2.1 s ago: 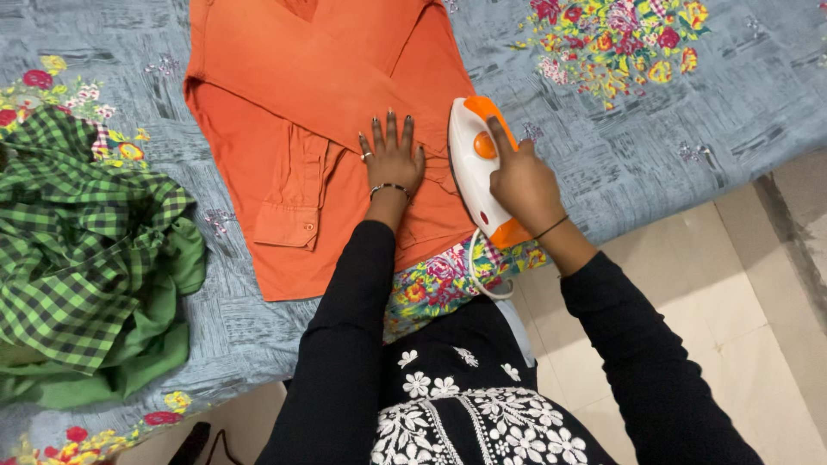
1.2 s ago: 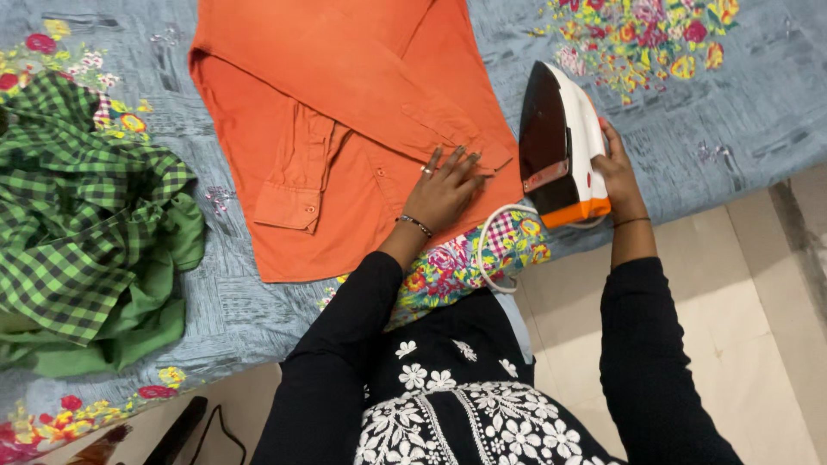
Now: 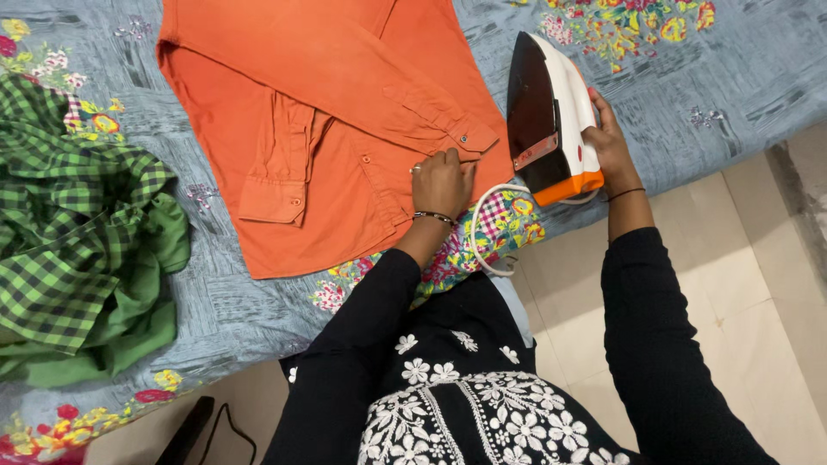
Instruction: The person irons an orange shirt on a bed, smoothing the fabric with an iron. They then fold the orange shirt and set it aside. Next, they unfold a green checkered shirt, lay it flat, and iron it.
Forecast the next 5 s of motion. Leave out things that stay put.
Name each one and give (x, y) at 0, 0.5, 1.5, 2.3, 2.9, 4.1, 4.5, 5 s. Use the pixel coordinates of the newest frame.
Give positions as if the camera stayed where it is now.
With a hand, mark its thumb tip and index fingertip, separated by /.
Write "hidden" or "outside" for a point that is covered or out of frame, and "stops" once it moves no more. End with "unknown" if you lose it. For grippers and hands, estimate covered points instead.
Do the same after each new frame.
white and orange iron: (552, 120) (555, 120) (554, 123) (555, 122) (556, 125) (545, 104) (452, 114) (479, 121)
left hand: (471, 166)/(455, 166) (471, 180)/(471, 166) (469, 183)/(475, 152) (477, 200)/(478, 172) (472, 179)/(478, 173) (435, 132)/(427, 93) (387, 119)/(389, 85) (385, 120)/(386, 87)
right hand: (585, 132)/(587, 91) (588, 133)/(590, 92) (587, 135)/(589, 93) (588, 136)/(590, 92) (587, 137)/(591, 96) (573, 105)/(584, 47) (471, 109)/(449, 50) (505, 121)/(486, 68)

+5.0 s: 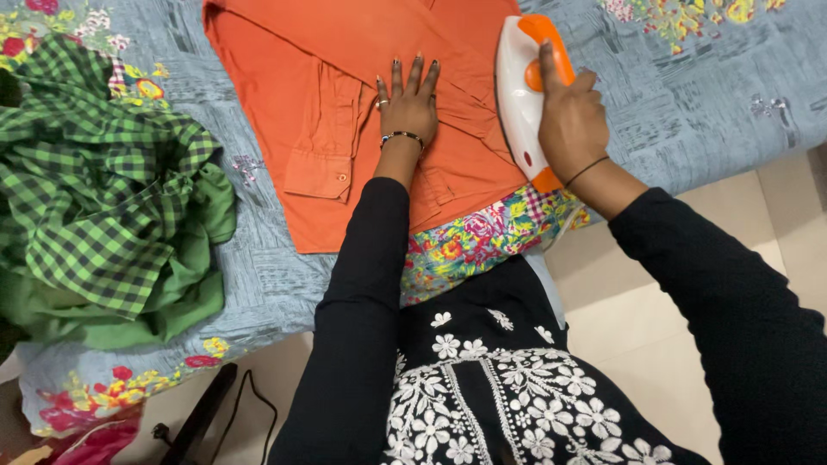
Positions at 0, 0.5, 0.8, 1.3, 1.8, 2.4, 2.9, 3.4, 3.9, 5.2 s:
white and orange iron: (535, 101) (553, 101) (526, 84) (427, 111) (425, 139) (478, 217) (442, 181) (431, 158) (423, 205) (444, 185)
left hand: (431, 96)/(434, 62) (454, 156)/(443, 108) (452, 204)/(449, 191) (438, 199)/(431, 200) (347, 92)/(344, 90) (361, 96)/(360, 96) (332, 131)/(323, 95) (332, 129)/(328, 97) (329, 125)/(329, 99) (333, 125)/(326, 126)
right hand: (563, 102)/(550, 44) (572, 99)/(601, 36) (550, 81)/(569, 22) (452, 105)/(436, 43) (451, 135)/(426, 76) (499, 215)/(449, 172) (477, 181)/(426, 144) (475, 157)/(423, 122) (468, 200)/(410, 177) (482, 176)/(459, 129)

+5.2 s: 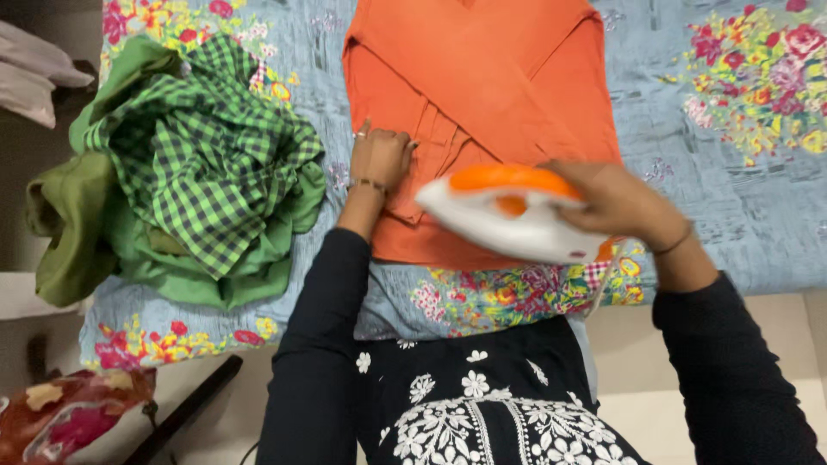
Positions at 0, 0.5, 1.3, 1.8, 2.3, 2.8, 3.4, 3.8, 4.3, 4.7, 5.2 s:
white and orange iron: (514, 213) (500, 84) (460, 72) (439, 54) (442, 69) (418, 49) (437, 46) (437, 48) (422, 50) (445, 65) (494, 118)
left hand: (410, 150)/(401, 151) (465, 165)/(465, 131) (468, 169)/(467, 135) (466, 169)/(466, 138) (467, 171)/(467, 139) (465, 167)/(465, 137) (463, 170)/(463, 136) (464, 170)/(465, 138) (464, 170)/(466, 139) (464, 166)/(467, 135) (451, 197)/(443, 159)
right hand: (551, 210)/(538, 167) (507, 73)/(521, 43) (476, 62)/(480, 37) (464, 34)/(461, 14) (461, 61)/(461, 32) (440, 32)/(431, 2) (457, 9)/(457, 7) (451, 19)/(451, 3) (444, 36)/(437, 11) (466, 53)/(460, 26) (513, 108)/(509, 79)

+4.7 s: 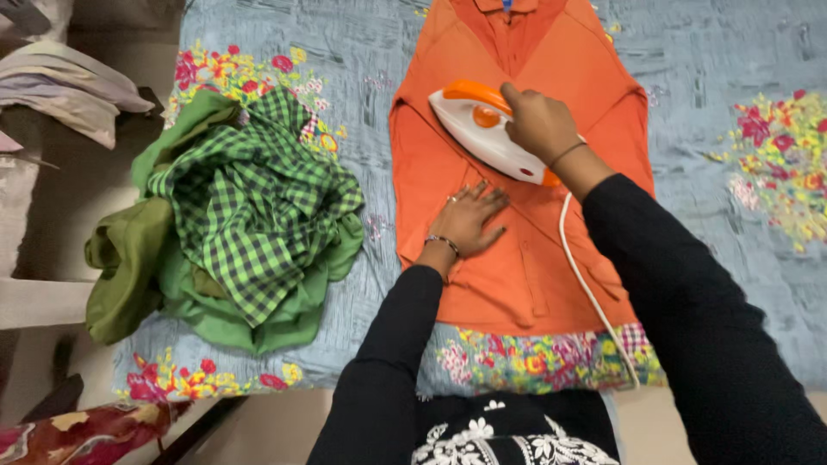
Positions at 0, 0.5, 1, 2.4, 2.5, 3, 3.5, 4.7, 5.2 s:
white and orange iron: (491, 132) (535, 188) (498, 203) (494, 252) (488, 262) (610, 279) (640, 131) (595, 75) (605, 64)
left hand: (499, 228)/(504, 198) (483, 258)/(479, 220) (464, 269)/(437, 227) (404, 276)/(390, 273) (400, 281)/(386, 286) (471, 219)/(443, 189) (531, 189)/(519, 147) stops
right hand: (513, 123)/(510, 97) (556, 181)/(554, 154) (517, 195)/(513, 171) (515, 250)/(508, 222) (510, 259)/(497, 231) (630, 272)/(636, 235) (640, 122)/(655, 71) (610, 58)/(613, 17) (621, 42)/outside

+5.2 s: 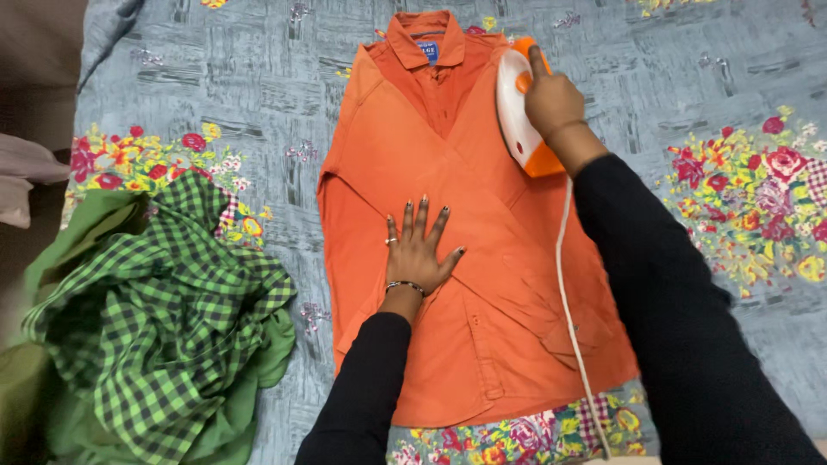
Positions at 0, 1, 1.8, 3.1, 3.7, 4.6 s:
white and orange iron: (526, 107) (599, 219) (707, 256) (719, 278) stops
left hand: (461, 249)/(444, 207) (460, 249)/(442, 207) (474, 290)/(464, 256) (471, 298)/(465, 267) (470, 302)/(463, 270) (460, 295)/(455, 275)
right hand: (538, 85)/(535, 44) (613, 209)/(626, 166) (734, 250)/(750, 213) (750, 291)/(746, 268) (811, 288)/(819, 284) (647, 333)/(651, 328)

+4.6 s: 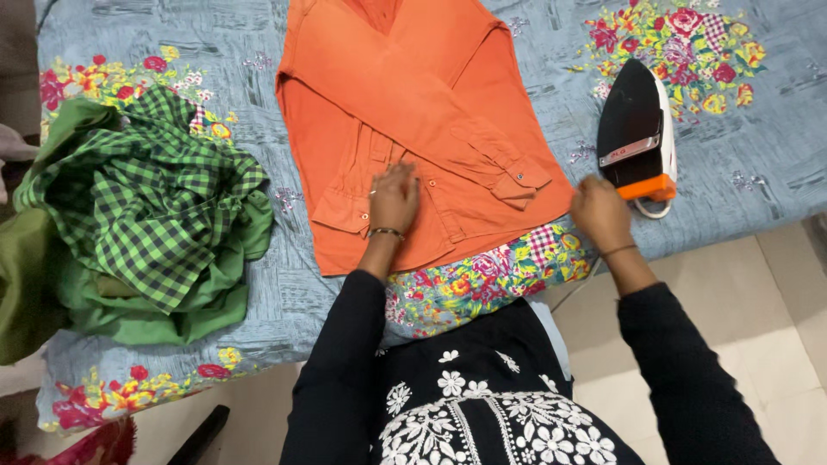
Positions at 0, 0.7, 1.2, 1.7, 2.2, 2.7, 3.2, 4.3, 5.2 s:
white and orange iron: (637, 132) (637, 132) (637, 132) (623, 128) (367, 163) (239, 138) (195, 28) (200, 61) (200, 61)
pile of green and checkered clothes: (142, 217) (142, 217) (142, 217) (142, 217) (140, 222) (124, 226) (155, 222) (119, 215) (119, 215)
left hand: (414, 180)/(408, 165) (342, 241)/(301, 215) (326, 233)/(302, 220) (332, 234)/(319, 222) (242, 223)/(254, 217) (255, 221)/(253, 213) (310, 221)/(293, 215) (343, 189)/(329, 165) (304, 241)/(292, 231)
right hand: (579, 192)/(582, 188) (547, 183)/(560, 171) (668, 153)/(696, 152) (652, 147)/(645, 158) (414, 183)/(403, 182) (307, 144)/(304, 152) (269, 52)/(285, 61) (501, 146)/(501, 149) (511, 153)/(520, 141)

